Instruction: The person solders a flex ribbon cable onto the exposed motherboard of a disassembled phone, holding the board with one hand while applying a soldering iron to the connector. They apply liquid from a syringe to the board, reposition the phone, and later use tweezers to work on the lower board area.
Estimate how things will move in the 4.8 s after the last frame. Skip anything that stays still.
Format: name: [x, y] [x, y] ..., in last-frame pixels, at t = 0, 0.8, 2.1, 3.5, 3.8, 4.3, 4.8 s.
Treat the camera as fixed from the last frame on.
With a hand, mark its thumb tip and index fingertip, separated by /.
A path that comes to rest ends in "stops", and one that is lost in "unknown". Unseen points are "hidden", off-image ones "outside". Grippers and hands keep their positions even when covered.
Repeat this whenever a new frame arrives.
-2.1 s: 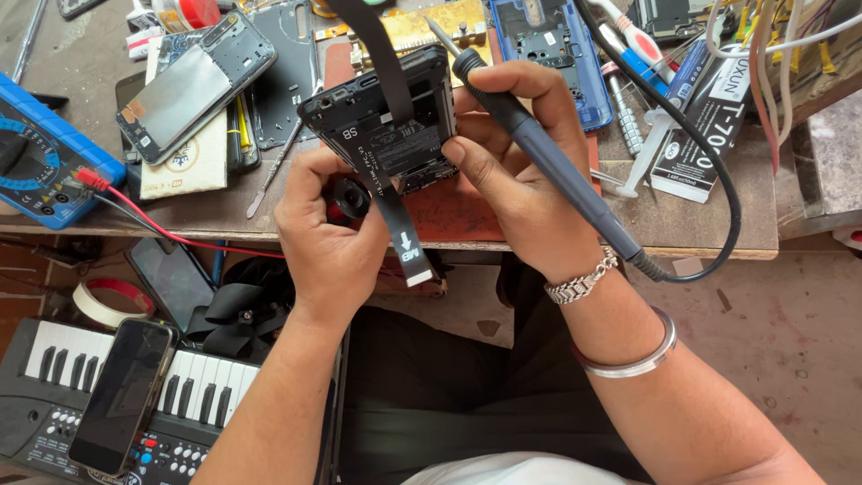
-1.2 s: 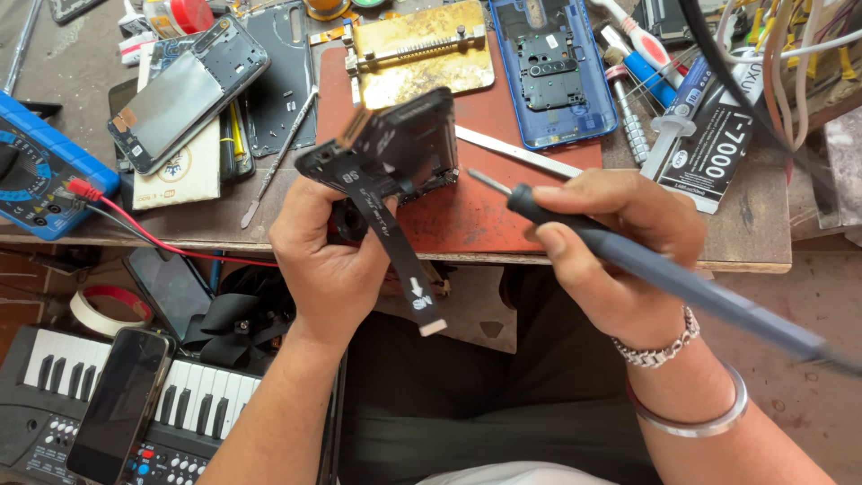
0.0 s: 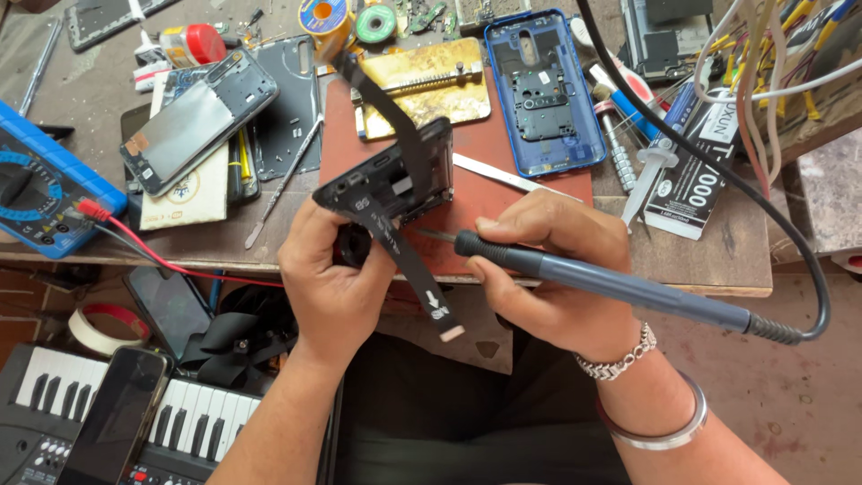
disassembled black phone with flex cables: [393, 178] [401, 181] [401, 197] [402, 205] stops
left hand: [390, 225]/[378, 212] [393, 222]/[375, 209] [402, 226]/[381, 213] stops

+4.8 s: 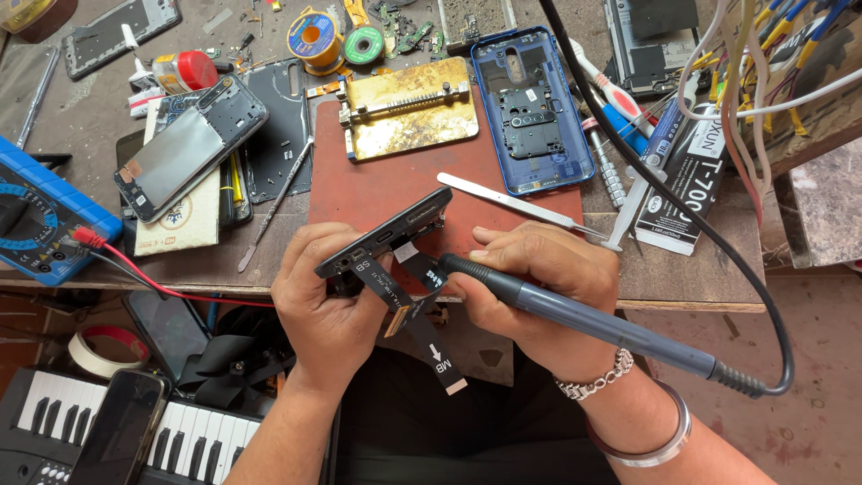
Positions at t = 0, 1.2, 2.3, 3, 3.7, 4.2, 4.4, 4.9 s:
disassembled black phone with flex cables: [388, 237] [388, 236] [390, 240] [376, 198] [365, 166] [354, 166] [353, 169] [342, 168]
blue-grey soldering iron: [575, 315] [570, 324] [572, 324] [623, 310] [630, 309] [671, 236] [555, 188] [489, 199]
small red and black wire spool: [343, 286] [344, 285] [346, 287] [336, 269] [329, 259] [320, 262] [317, 267] [297, 281]
left hand: [391, 255]/[369, 243] [392, 254]/[368, 242] [392, 256]/[372, 241] [380, 242]/[359, 234] [370, 234]/[355, 213] [362, 246]/[352, 220] [361, 248]/[347, 219] [340, 256]/[255, 185]
right hand: [456, 278]/[483, 261] [449, 284]/[479, 267] [454, 280]/[481, 269] [488, 271]/[510, 271] [498, 269]/[513, 267] [549, 189]/[561, 150] [459, 150]/[474, 90] [405, 192]/[422, 140]

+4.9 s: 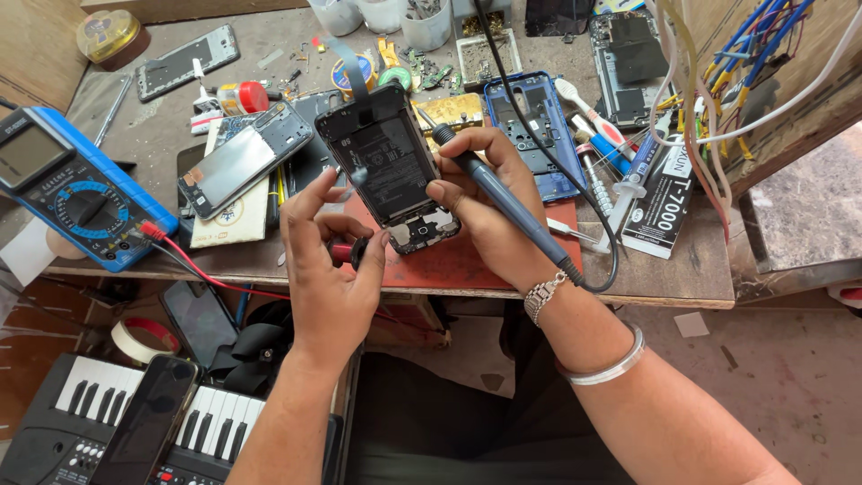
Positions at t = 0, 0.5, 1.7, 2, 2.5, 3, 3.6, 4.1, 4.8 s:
disassembled black phone with flex cables: [388, 168] [384, 174] [382, 182] [381, 181] [330, 202] [317, 210] [315, 207] [327, 205] [329, 204]
blue-grey soldering iron: [501, 197] [496, 199] [500, 203] [499, 200] [547, 64] [484, 58] outside outside outside
syringe with blue label: [636, 179] [636, 179] [636, 179] [636, 179] [636, 179] [636, 179] [636, 179] [636, 179] [622, 197]
small red and black wire spool: [350, 252] [342, 247] [342, 253] [341, 254] [286, 274] [275, 285] [274, 282] [289, 278] [292, 279]
left hand: [382, 238]/[330, 174] [374, 231]/[326, 195] [380, 243]/[374, 212] [379, 231]/[374, 214] [323, 248]/[312, 230] [310, 258]/[303, 241] [309, 257]/[299, 243] [323, 253]/[313, 238] [328, 254]/[316, 243]
right hand: [435, 190]/[451, 149] [431, 193]/[446, 155] [428, 200]/[444, 163] [428, 200]/[442, 160] [472, 73]/[474, 38] [446, 60]/[437, 24] outside [563, 223]/[565, 201] [630, 233]/[593, 198]

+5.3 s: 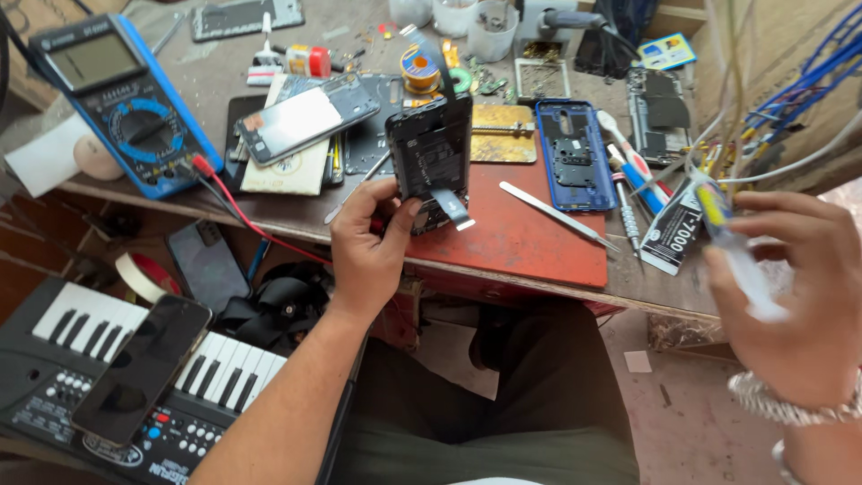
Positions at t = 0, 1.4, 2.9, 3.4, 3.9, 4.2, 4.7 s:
syringe with blue label: [730, 245] [544, 201] stops
right hand: [717, 264]/[747, 241] [533, 201]/[641, 186] [526, 209]/[623, 190] stops

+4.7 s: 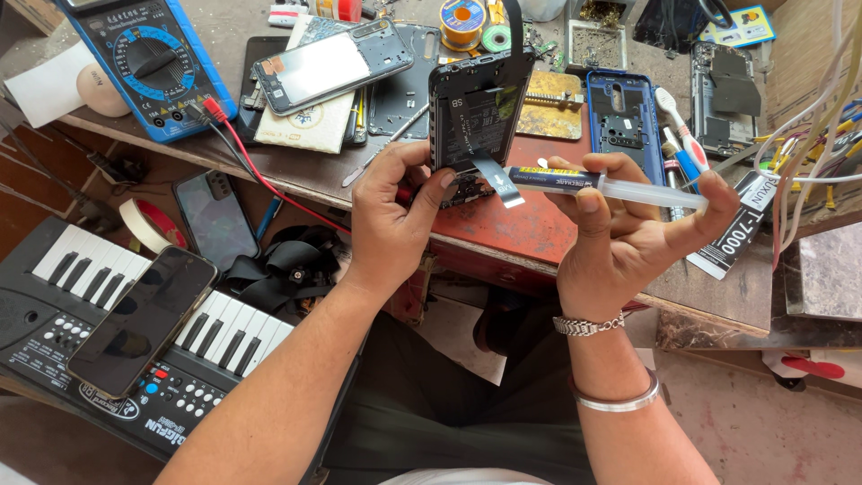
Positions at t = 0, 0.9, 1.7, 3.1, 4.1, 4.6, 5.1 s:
disassembled black phone with flex cables: [475, 124] [476, 124] [476, 125] [481, 123] [488, 145] [477, 137] [476, 137]
blue-grey soldering iron: hidden hidden hidden outside [558, 46] [534, 43] [530, 43]
syringe with blue label: [602, 185] [601, 184] [739, 277] [705, 199] stops
left hand: [452, 174]/[443, 152] [451, 174]/[442, 155] [453, 172]/[445, 158] [456, 173]/[450, 157] [443, 185]/[434, 165] [438, 183]/[426, 161] [436, 184]/[424, 162]
right hand: [583, 191]/[703, 183] [583, 192]/[700, 181] [718, 276]/[784, 256] outside [501, 37]/[495, 25] [479, 38]/[478, 23] [476, 39]/[477, 23]

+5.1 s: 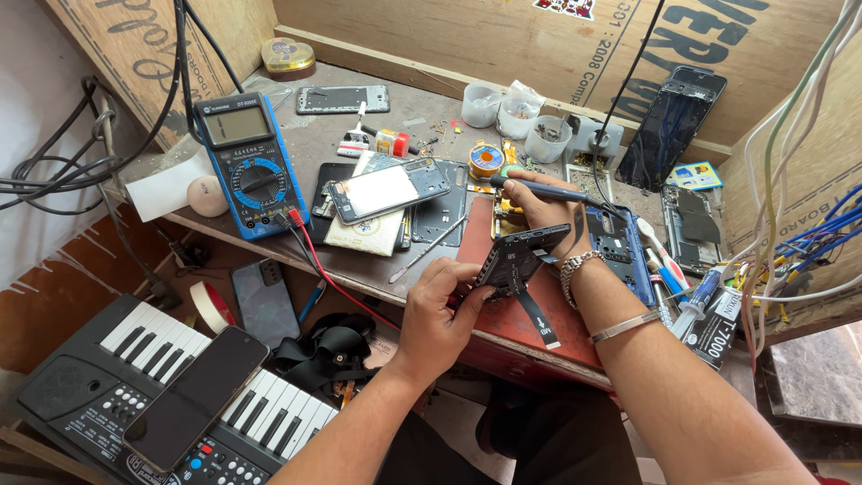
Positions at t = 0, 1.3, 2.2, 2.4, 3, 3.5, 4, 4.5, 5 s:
blue-grey soldering iron: [547, 190] [635, 341] [626, 301] stops
right hand: [508, 185]/[507, 173] [574, 327]/[589, 317] [556, 283]/[566, 287] [556, 281]/[567, 283] [556, 280]/[568, 286] stops

